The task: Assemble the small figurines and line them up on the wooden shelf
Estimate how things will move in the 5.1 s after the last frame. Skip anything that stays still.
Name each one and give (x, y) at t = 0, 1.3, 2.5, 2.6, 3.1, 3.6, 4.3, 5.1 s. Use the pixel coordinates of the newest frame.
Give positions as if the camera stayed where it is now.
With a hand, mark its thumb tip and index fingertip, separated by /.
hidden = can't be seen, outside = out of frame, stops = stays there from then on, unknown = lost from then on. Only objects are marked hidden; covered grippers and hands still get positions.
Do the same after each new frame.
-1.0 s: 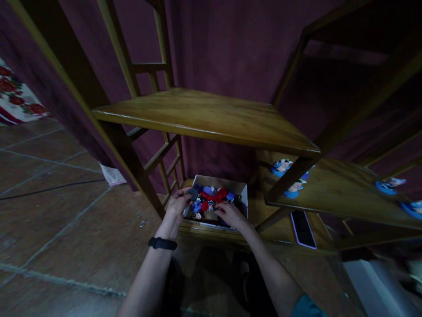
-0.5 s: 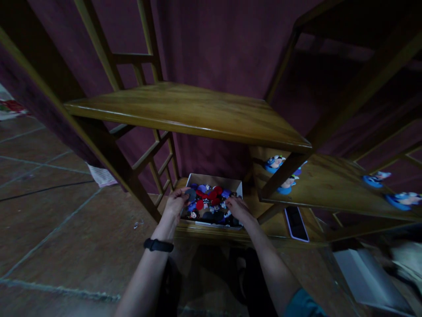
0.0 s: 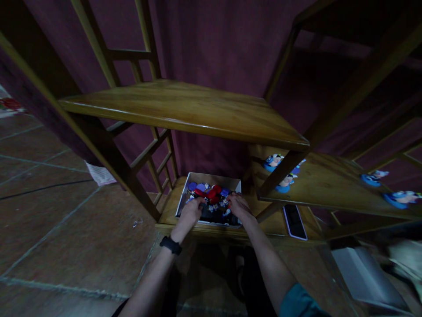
dark gray round base: hidden hidden (190, 192) (190, 192) (192, 194) (192, 195) (189, 194) (180, 191)
dark gray round base: hidden hidden (219, 206) (219, 206) (219, 206) (225, 198) hidden hidden
left hand: (201, 209)/(207, 204) (198, 210)/(204, 206) (190, 195)/(189, 188) (190, 196)/(189, 188) (191, 197)/(193, 188) (191, 198)/(194, 189) (188, 198)/(190, 188) (179, 196)/(178, 188)
right hand: (230, 202)/(226, 202) (221, 208)/(218, 207) (221, 201)/(215, 201) (221, 200)/(215, 201) (222, 200)/(216, 201) (223, 193)/(220, 194) (231, 197)/(226, 196) (224, 196)/(219, 197)

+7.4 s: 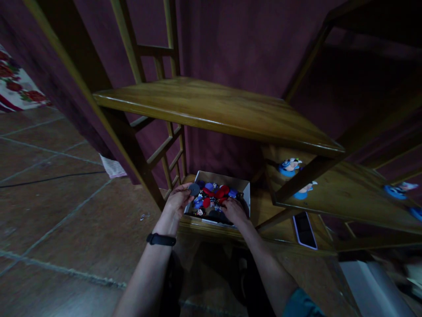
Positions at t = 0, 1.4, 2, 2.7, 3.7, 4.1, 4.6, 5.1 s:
left hand: (192, 193)/(193, 185) (196, 193)/(196, 185) (196, 192)/(194, 185) (196, 193)/(195, 186) (189, 185)/(185, 184) (191, 184)/(187, 184) (191, 186)/(190, 186) (189, 192)/(188, 184)
right hand: (221, 208)/(220, 206) (233, 200)/(227, 191) (227, 207)/(220, 199) (232, 197)/(228, 194) (230, 192)/(226, 190) (235, 190)/(230, 189) (238, 190)/(233, 188) (241, 191)/(235, 189)

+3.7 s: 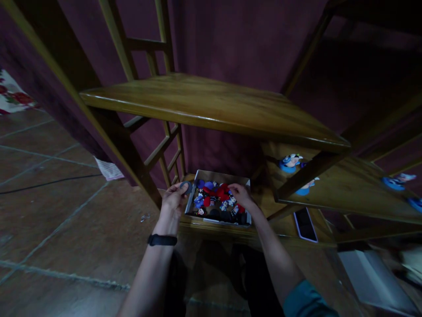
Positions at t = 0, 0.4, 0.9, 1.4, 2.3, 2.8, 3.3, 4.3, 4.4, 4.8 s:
purple round base: hidden hidden hidden hidden hidden hidden hidden (216, 184) (217, 188) (220, 196)
purple and white figurine: hidden hidden hidden hidden hidden hidden (238, 188) (241, 179) (239, 180) (230, 188)
left hand: (189, 186)/(185, 184) (191, 184)/(187, 185) (191, 187)/(189, 186) (190, 192)/(188, 184) (187, 191)/(185, 185) (192, 192)/(191, 186) (201, 195)/(200, 191) (215, 187)/(217, 183) (219, 190)/(218, 186) (221, 198)/(217, 193)
right hand: (231, 190)/(226, 188) (235, 188)/(230, 187) (239, 188)/(233, 187) (241, 189)/(235, 187) (227, 204)/(221, 201) (229, 206)/(222, 205) (236, 190)/(234, 188) (240, 180)/(238, 177) (241, 180)/(238, 177) (232, 190)/(230, 184)

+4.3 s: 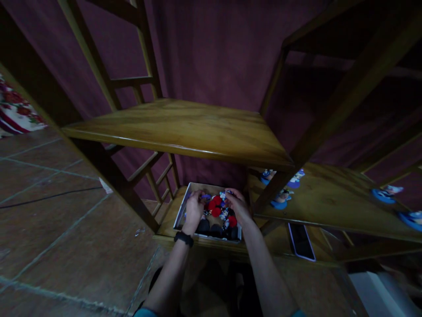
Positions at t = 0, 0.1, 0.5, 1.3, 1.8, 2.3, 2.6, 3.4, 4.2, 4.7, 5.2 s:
purple round base: (206, 197) (205, 201) (206, 210) (204, 213) (203, 213) (201, 216) (201, 218) (204, 215) (203, 215) (202, 215) (200, 217)
purple and white figurine: (228, 193) (226, 194) (216, 202) (209, 208) (207, 209) (205, 211) (203, 213) (204, 207) (204, 207) (204, 208) (200, 209)
left hand: (205, 201)/(206, 196) (207, 203)/(206, 200) (206, 212)/(204, 207) (201, 213)/(201, 209) (199, 213)/(198, 210) (200, 215)/(198, 213) (198, 216)/(197, 215) (202, 214)/(201, 209) (202, 214)/(198, 208) (198, 214)/(197, 210) (196, 212)/(195, 210)
right hand: (226, 194)/(226, 191) (227, 194)/(226, 191) (217, 204)/(216, 198) (211, 211)/(207, 203) (208, 212)/(204, 203) (207, 214)/(204, 205) (206, 215)/(202, 207) (207, 212)/(205, 211) (204, 211)/(204, 201) (206, 212)/(204, 203) (203, 213)/(201, 201)

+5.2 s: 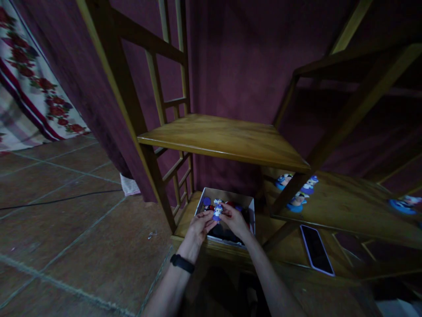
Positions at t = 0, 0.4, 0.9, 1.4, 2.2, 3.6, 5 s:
left hand: (213, 213)/(212, 212) (213, 213)/(211, 209) (214, 214)/(212, 209) (214, 211)/(213, 203) (213, 213)/(212, 209) (220, 218)/(217, 211) (218, 214)/(216, 209)

